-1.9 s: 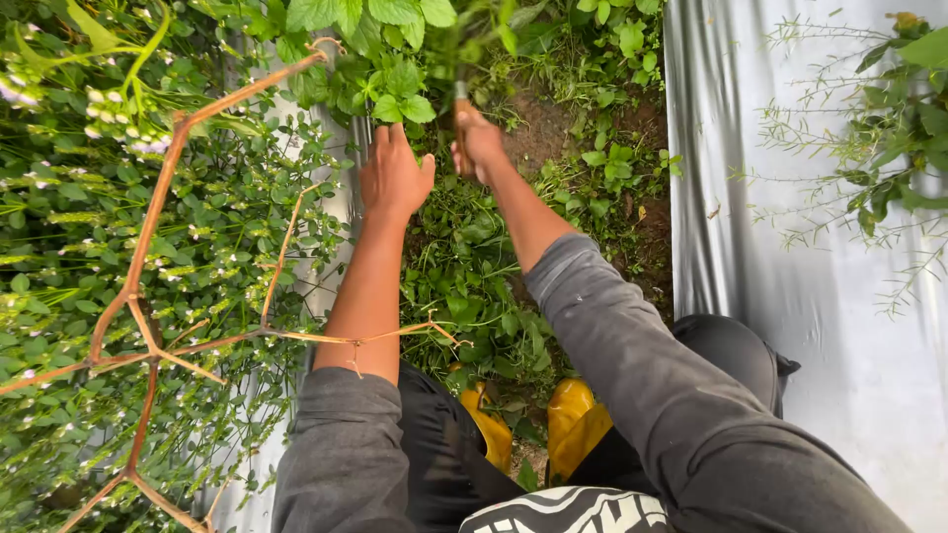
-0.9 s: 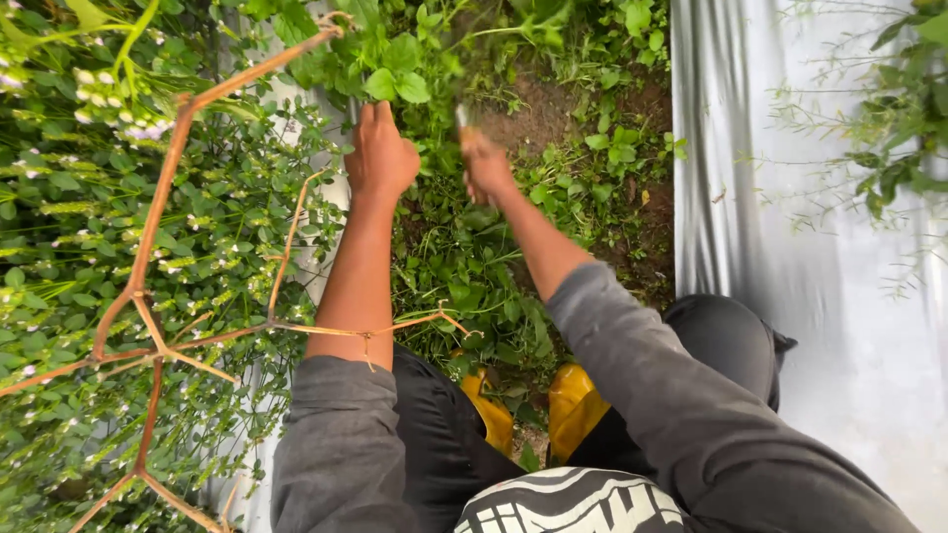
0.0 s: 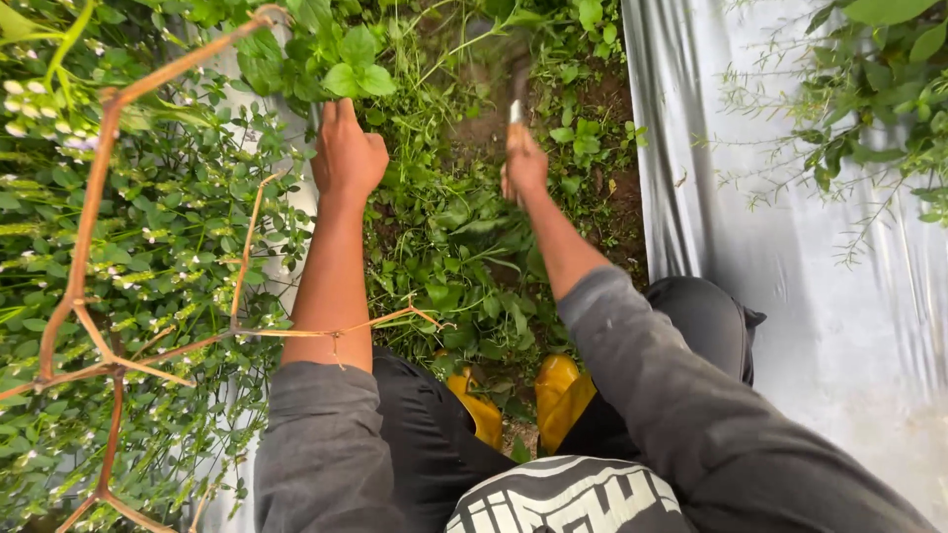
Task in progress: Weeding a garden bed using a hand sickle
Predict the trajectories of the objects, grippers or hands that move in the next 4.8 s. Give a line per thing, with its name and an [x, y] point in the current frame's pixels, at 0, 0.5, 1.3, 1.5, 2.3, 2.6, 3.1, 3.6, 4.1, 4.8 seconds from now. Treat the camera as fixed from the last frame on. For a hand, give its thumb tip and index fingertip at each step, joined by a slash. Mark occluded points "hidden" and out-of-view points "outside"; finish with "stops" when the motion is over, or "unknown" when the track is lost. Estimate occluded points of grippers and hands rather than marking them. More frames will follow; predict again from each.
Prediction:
hand sickle with wooden handle: [517, 98] [530, 71] [472, 143] [459, 102] [451, 232] [505, 165] [495, 259] [506, 275] [600, 155] [532, 249]
left hand: [368, 135]/[352, 109] [364, 137]/[350, 105] [358, 131]/[344, 103] [363, 133]/[348, 103] [356, 125]/[342, 89] [362, 122]/[341, 83] [382, 118]/[369, 87] [380, 110]/[368, 84] [383, 112]/[364, 91] [388, 118]/[366, 82]
right hand: [516, 129]/[514, 124] [520, 113]/[532, 100] [488, 175]/[484, 158] [461, 142]/[467, 125] [468, 272]/[468, 246] [513, 208]/[520, 194] [513, 302]/[524, 284] [505, 316]/[507, 312] [579, 200]/[572, 218] [532, 288]/[520, 301]

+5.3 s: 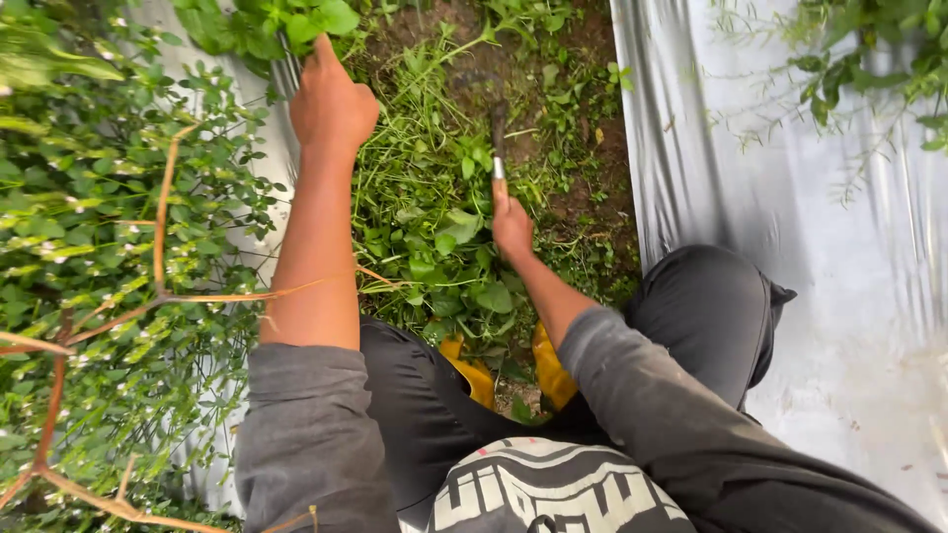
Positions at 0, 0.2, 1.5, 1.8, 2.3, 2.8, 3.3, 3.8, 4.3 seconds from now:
hand sickle with wooden handle: [498, 154] [507, 108] [456, 227] [403, 151] [432, 146] [474, 192] [480, 243] [489, 242] [506, 249]
left hand: [349, 94]/[315, 37] [351, 98]/[317, 40] [305, 123]/[289, 61] [300, 125]/[287, 66] [302, 120]/[289, 53] [320, 99]/[323, 36] [319, 98]/[313, 28] [325, 100]/[318, 48] [331, 98]/[333, 40]
right hand: [502, 193]/[498, 211] [509, 137]/[495, 164] [467, 242]/[461, 269] [419, 178]/[409, 214] [444, 180]/[447, 217] [495, 238]/[492, 247] [490, 275]/[489, 294] [494, 278]/[489, 294] [501, 293]/[491, 297]

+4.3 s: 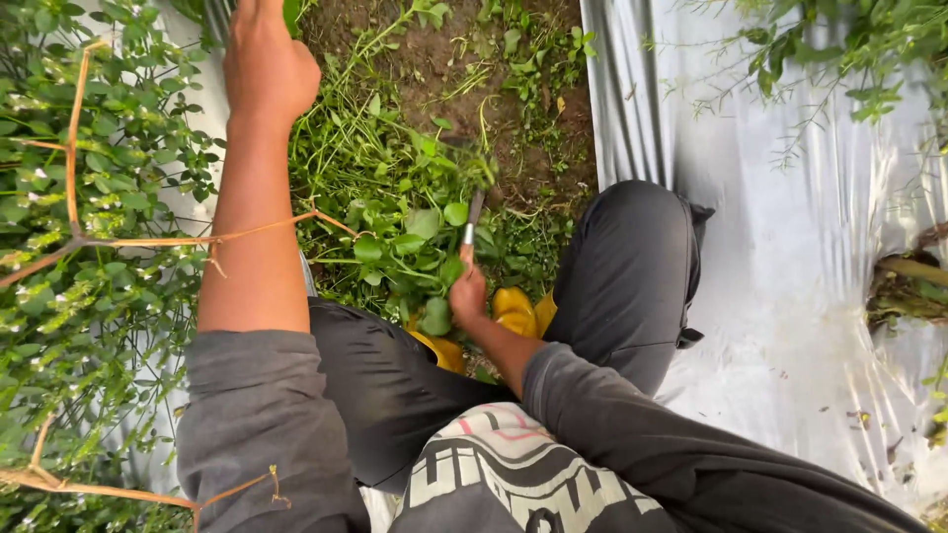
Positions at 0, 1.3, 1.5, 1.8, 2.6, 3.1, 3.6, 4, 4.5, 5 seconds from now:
hand sickle with wooden handle: [472, 219] [470, 7] [453, 28] outside [315, 14] [309, 61] [332, 125] [309, 34] [318, 53] outside
broad-leaved green weed bunch: [290, 10] [290, 10] [290, 10] [290, 10] [290, 10] [290, 10] [290, 10] [290, 10] outside outside
left hand: [283, 45]/outside [278, 61]/outside [276, 60]/outside [275, 63]/outside [263, 55]/outside [264, 58]/outside [253, 58]/outside [234, 49]/outside [228, 47]/[197, 28] [260, 69]/[250, 80]
right hand: [469, 263]/[457, 268] [465, 50]/[453, 72] [463, 73]/[455, 101] [432, 26]/[422, 37] [330, 43]/[314, 87] [332, 91]/[319, 131] [356, 162]/[346, 201] [323, 54]/[304, 100] [331, 69]/[313, 97] [344, 57]/[329, 92]

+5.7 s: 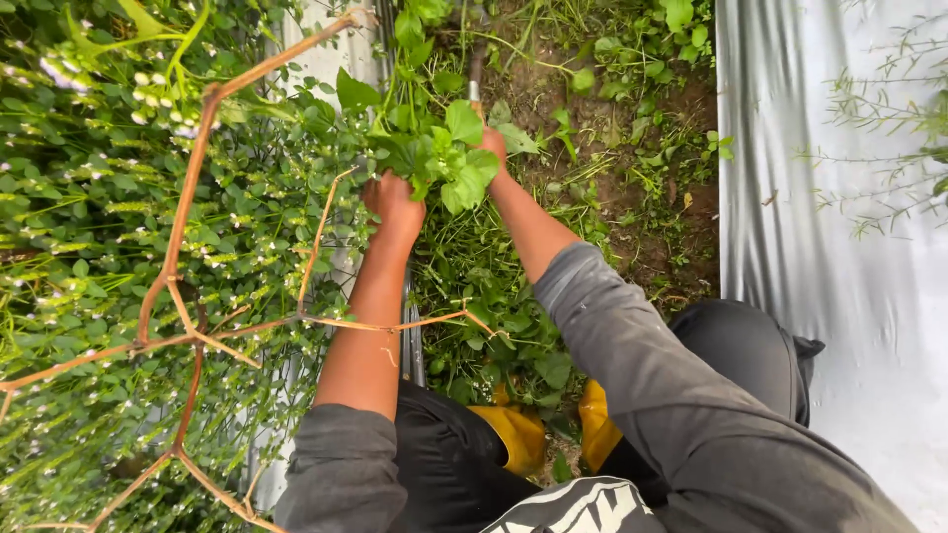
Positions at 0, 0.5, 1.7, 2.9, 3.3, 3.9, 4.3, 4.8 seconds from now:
hand sickle with wooden handle: [476, 80] [489, 59] [536, 183] [516, 253] [587, 202] [579, 244] [536, 190] [619, 227]
broad-leaved green weed bunch: [425, 136] [430, 125] [464, 252] hidden hidden hidden hidden hidden
left hand: [403, 180]/[399, 189] [423, 172]/[409, 177] [437, 287]/[432, 294] unknown
right hand: [472, 103]/[467, 127] [465, 100]/[464, 125] [538, 218]/[536, 232] [513, 294]/[512, 293] [579, 251]/[572, 260] [567, 281]/[558, 298] [548, 219]/[545, 248] [607, 264]/[590, 288]

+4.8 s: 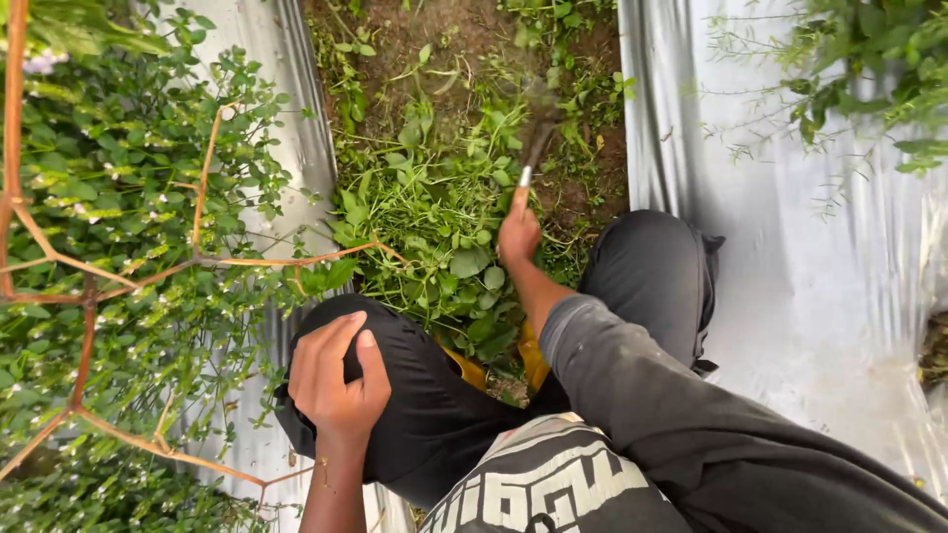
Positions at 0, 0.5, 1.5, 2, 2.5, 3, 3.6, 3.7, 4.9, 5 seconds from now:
hand sickle with wooden handle: [529, 163] [491, 168] [449, 155] [433, 196] [440, 193] [432, 183] [467, 177] [481, 163] [474, 159] [444, 202]
left hand: [357, 333]/[358, 320] [368, 305]/[372, 290] [390, 208]/[382, 198] [389, 206]/[384, 196] [398, 203]/[391, 199] [396, 202]/[392, 199] [389, 236]/[364, 230] [387, 239]/[362, 234] [397, 193]/[373, 180] [403, 194]/[374, 180]
right hand: [519, 201]/[506, 226] [481, 217]/[484, 225] [456, 191]/[459, 206] [444, 215]/[448, 231] [447, 216]/[450, 230] [443, 212]/[450, 227] [474, 215]/[471, 228] [477, 207]/[473, 221] [470, 198]/[471, 214] [455, 227]/[458, 245]

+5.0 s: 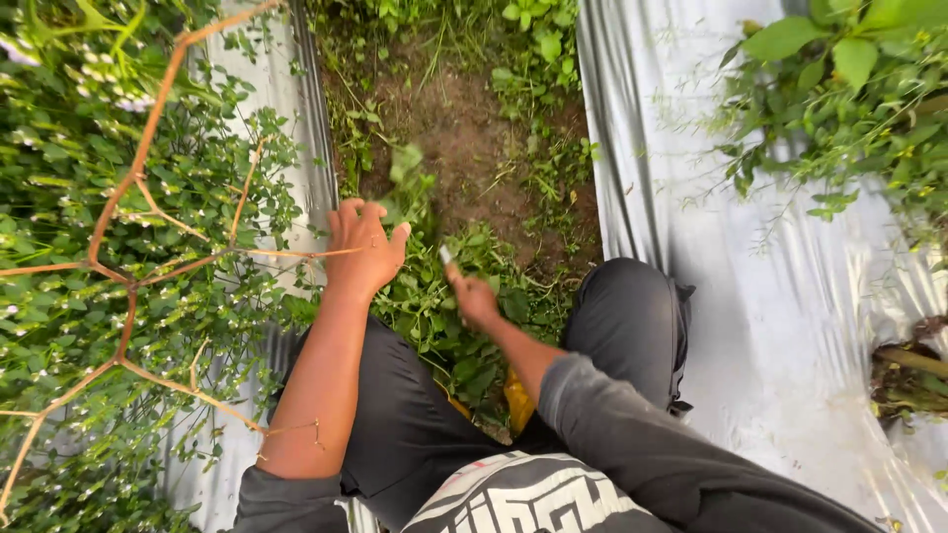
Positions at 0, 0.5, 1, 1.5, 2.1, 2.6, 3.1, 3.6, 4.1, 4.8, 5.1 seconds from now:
hand sickle with wooden handle: [441, 249] [507, 172] [540, 34] [597, 54] [553, 61] [611, 133] [581, 79] [545, 16] [535, 35] [496, 6] [487, 26]
left hand: [406, 233]/[381, 221] [413, 218]/[397, 206] [428, 96]/[397, 71] [362, 121]/[299, 93] [335, 113]/[260, 90] [334, 121]/[258, 103] [338, 115]/[274, 101] [342, 77]/[276, 70] [359, 40]/[303, 57] outside [396, 8]/outside
right hand: [450, 271]/[453, 289] [500, 207]/[493, 225] [557, 93]/[570, 93] [620, 95]/[635, 93] [562, 107]/[565, 116] [580, 102]/[581, 126] unknown

